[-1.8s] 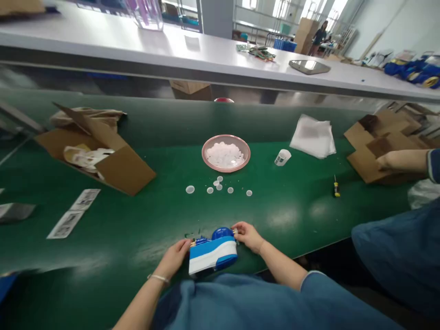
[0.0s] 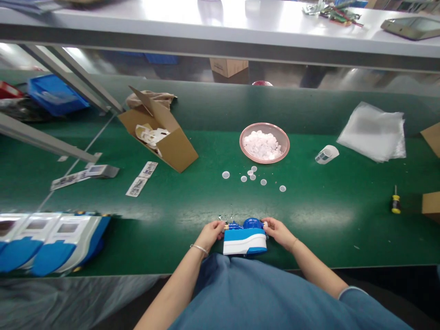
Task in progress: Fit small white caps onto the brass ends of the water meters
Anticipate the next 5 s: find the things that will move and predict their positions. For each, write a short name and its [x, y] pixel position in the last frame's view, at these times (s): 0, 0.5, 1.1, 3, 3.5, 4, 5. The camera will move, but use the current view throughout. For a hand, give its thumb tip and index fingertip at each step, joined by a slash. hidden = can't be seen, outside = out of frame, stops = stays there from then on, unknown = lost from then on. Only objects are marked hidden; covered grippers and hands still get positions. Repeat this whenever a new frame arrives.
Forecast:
blue and white water meter: [245, 238] [245, 239] [243, 237] hidden [246, 237] [250, 240] [304, 216]
left hand: [226, 223]/[226, 228] [225, 226]/[224, 219] [225, 222]/[225, 218] unknown
right hand: [264, 228]/[261, 223] [265, 221]/[262, 223] [266, 218]/[264, 218] [271, 213]/[269, 213] [264, 216]/[261, 226] unknown

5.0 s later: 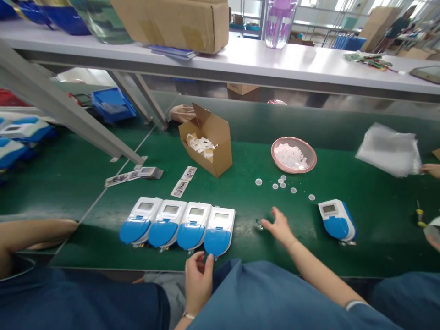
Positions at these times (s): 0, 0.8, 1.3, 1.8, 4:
blue and white water meter: [219, 231] [250, 248] [262, 228] [266, 225] [261, 243]
small white cap: [275, 186] [275, 186] [275, 186] [263, 187] [245, 235]
small white cap: [283, 185] [283, 185] [283, 185] [285, 189] [282, 235]
left hand: [211, 257]/[203, 252] [240, 242]/[238, 229] [257, 194]/[259, 193] [267, 184]/[265, 181] [245, 234]/[245, 231]
right hand: [262, 221]/[272, 210] [258, 257]/[257, 226] [263, 221]/[259, 208] [281, 186]/[281, 184] [280, 224]/[276, 229]

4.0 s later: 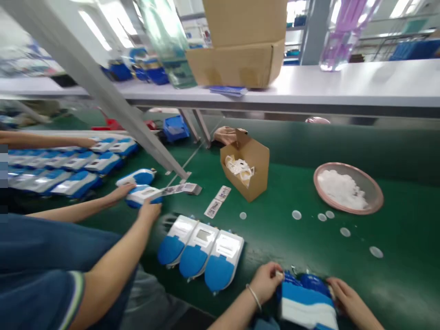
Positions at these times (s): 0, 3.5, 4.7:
blue and white water meter: [307, 303] outside outside
blue and white water meter: [223, 260] [293, 280] [305, 287]
small white cap: [322, 217] [322, 217] [281, 256]
left hand: [283, 279]/[283, 273] [288, 290]/[291, 278] [291, 250]/[289, 248]
right hand: [332, 278]/[324, 281] [318, 314]/[311, 267] unknown

